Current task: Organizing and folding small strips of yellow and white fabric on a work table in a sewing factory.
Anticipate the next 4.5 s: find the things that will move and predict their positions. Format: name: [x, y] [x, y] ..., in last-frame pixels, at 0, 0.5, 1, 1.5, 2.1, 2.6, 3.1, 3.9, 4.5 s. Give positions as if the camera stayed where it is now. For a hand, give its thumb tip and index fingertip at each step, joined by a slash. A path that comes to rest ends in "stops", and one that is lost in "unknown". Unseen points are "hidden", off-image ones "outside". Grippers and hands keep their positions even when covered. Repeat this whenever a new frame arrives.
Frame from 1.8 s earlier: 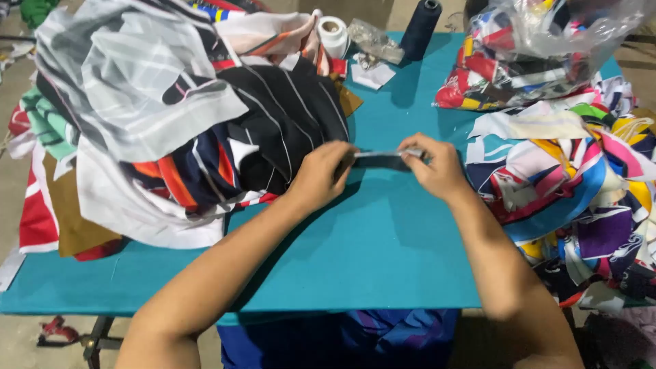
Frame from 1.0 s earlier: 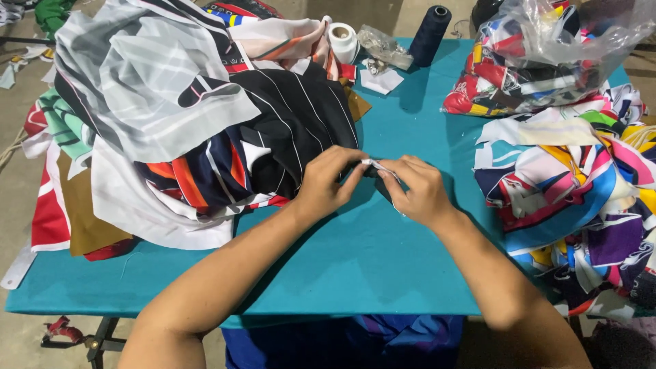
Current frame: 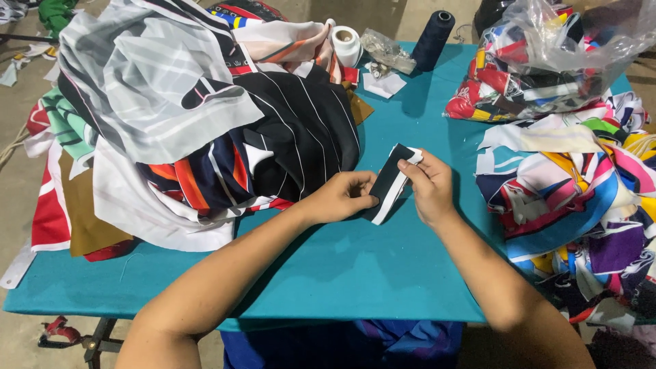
black and white fabric strip: [392, 183] [387, 186] [375, 181] [371, 183] [373, 179] [374, 175] [378, 182] [376, 179] [372, 186]
left hand: [376, 199]/[379, 200] [380, 191]/[361, 203] [367, 169]/[373, 179] [366, 169]/[379, 178] [368, 172]/[382, 174] [374, 178]/[382, 172] [367, 184]/[377, 161] [364, 180]/[368, 174] [369, 179]/[374, 178]
right hand: [400, 164]/[397, 161] [394, 162]/[391, 162] [379, 186]/[369, 183] [381, 191]/[370, 191] [373, 185]/[391, 163] [376, 183]/[378, 162] [382, 182]/[380, 180] [384, 186]/[384, 183] [377, 191]/[373, 171]

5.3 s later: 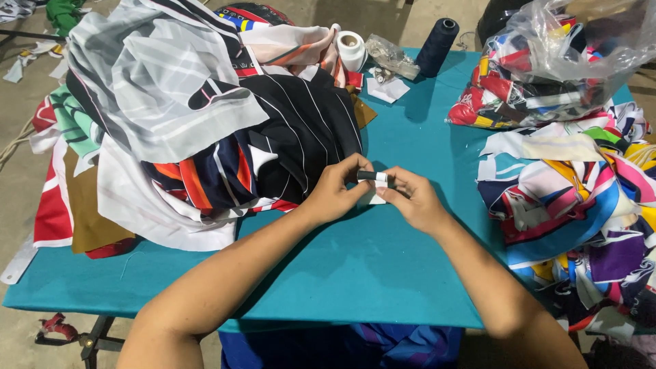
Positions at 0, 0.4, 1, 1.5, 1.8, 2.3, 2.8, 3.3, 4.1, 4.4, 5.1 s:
black and white fabric strip: [373, 184] [379, 183] [377, 187] [376, 190] [377, 190] [373, 193] [378, 185] [380, 179] [381, 175] [389, 170] [381, 171]
right hand: [378, 190]/[375, 184] [385, 187]/[385, 182] [384, 183]/[378, 176] [382, 187]/[383, 176] [384, 187]/[383, 176] [387, 185]/[376, 181] [384, 186]/[382, 177] [391, 182]/[385, 174] [387, 182]/[383, 172] [396, 174]/[396, 166] [384, 181]/[381, 178]

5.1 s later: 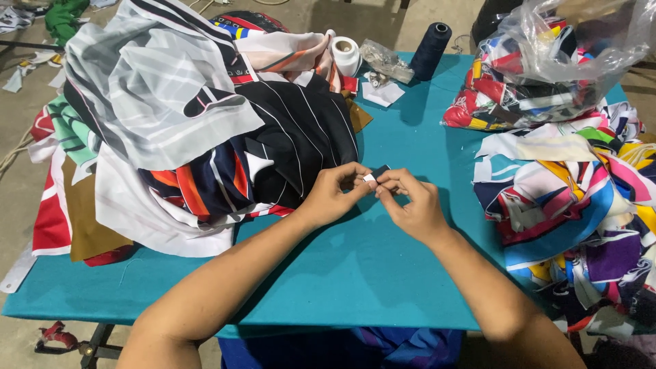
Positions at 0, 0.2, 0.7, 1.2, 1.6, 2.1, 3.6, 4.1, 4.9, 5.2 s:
black and white fabric strip: [376, 174] [376, 177] [379, 183] [424, 159] hidden hidden hidden hidden hidden hidden
yellow and white fabric strip: [541, 148] [541, 148] [541, 148] [541, 148] [541, 148] [541, 148] [541, 148] [542, 176] [411, 236] [398, 233]
tangle of blue, pink and yellow strips: [560, 206] [560, 206] [560, 206] [560, 206] [560, 206] [560, 206] [560, 206] [560, 206] [486, 213] [488, 223]
left hand: [375, 184]/[376, 179] [372, 180]/[379, 174] [377, 188]/[384, 181] [375, 196]/[381, 187] [375, 197]/[380, 196] [378, 198]/[384, 199] [573, 195]/[588, 194] [527, 190]/[527, 188] [369, 237]/[351, 243] [347, 228]/[352, 210]
right hand: [379, 184]/[376, 181] [386, 180]/[394, 160] [379, 187]/[383, 176] [424, 164]/[438, 168] [617, 54]/[634, 58] [549, 316]/[576, 303] [566, 328]/[563, 324] [553, 264]/[557, 249] [492, 238]/[499, 205] [488, 242]/[496, 209]

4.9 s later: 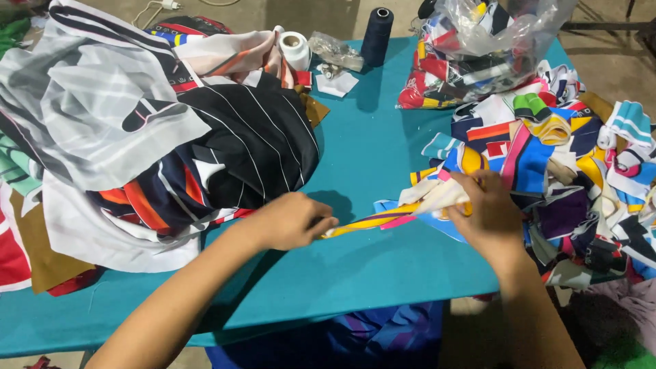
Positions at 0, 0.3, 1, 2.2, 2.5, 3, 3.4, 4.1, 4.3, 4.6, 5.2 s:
yellow and white fabric strip: [379, 218] [367, 217] [318, 167] [374, 206] [364, 207] [380, 195] [383, 193] [383, 194] [393, 192] [366, 201] [382, 191]
tangle of blue, pink and yellow strips: [446, 187] [449, 196] [444, 203] [516, 165] [491, 167] stops
left hand: [332, 223]/[317, 231] [311, 217]/[315, 200] [227, 148]/[244, 142] [326, 220]/[332, 211] [332, 224]/[332, 223] [334, 238]/[344, 240] [328, 227]/[343, 223] [365, 233]/[370, 178] [385, 235]/[389, 170] [356, 205]/[342, 193] [354, 229]/[340, 217]
right hand: [454, 210]/[456, 178] [450, 214]/[455, 182] [471, 194]/[464, 179] [520, 169]/[537, 144] [401, 169]/[405, 136] [306, 181]/[296, 157] [325, 233]/[314, 200] [332, 241]/[324, 225] [333, 221]/[327, 216] [373, 154]/[361, 136] [314, 217]/[316, 159]

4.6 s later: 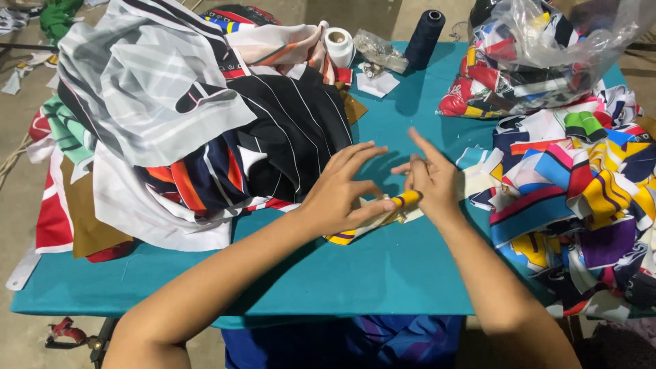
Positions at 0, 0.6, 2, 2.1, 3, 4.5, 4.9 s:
yellow and white fabric strip: [400, 206] [417, 198] [399, 208] [402, 207] [407, 204] [381, 223] [371, 204]
left hand: [395, 210]/[380, 196] [389, 234]/[375, 220] [339, 173]/[349, 192] [346, 172]/[361, 179] [382, 214]/[384, 190] [371, 214]/[376, 202] [361, 189]/[365, 184]
right hand: [414, 159]/[403, 140] [350, 218]/[356, 160] [334, 226]/[345, 211] [328, 231]/[345, 214] [343, 240]/[349, 176] [430, 184]/[442, 186] [388, 169]/[395, 165]

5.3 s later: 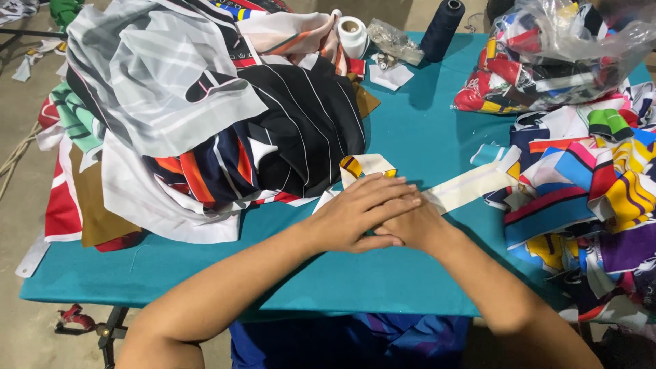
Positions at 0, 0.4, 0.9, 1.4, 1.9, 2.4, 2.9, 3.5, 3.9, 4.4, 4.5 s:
yellow and white fabric strip: [379, 174] [375, 199] [375, 183] [370, 180] [365, 180] [376, 178] [396, 179] [390, 180] [382, 182] stops
left hand: [405, 242]/[420, 199] [387, 202]/[381, 171] [371, 183]/[367, 176] [369, 182]/[371, 157] [371, 177]/[375, 164] [373, 183]/[380, 171] [383, 214]/[398, 201] [366, 188]/[382, 183] [367, 178]/[379, 153] [378, 185]/[371, 163] [375, 185]/[375, 173]
right hand: [378, 204]/[395, 209] [388, 170]/[383, 161] [395, 174]/[404, 140] [396, 176]/[391, 168] [368, 193]/[375, 167] [404, 162]/[393, 159] [424, 156]/[419, 148] [417, 153]/[428, 136] [369, 189]/[381, 195] [383, 178]/[376, 182] [380, 187]/[375, 191]

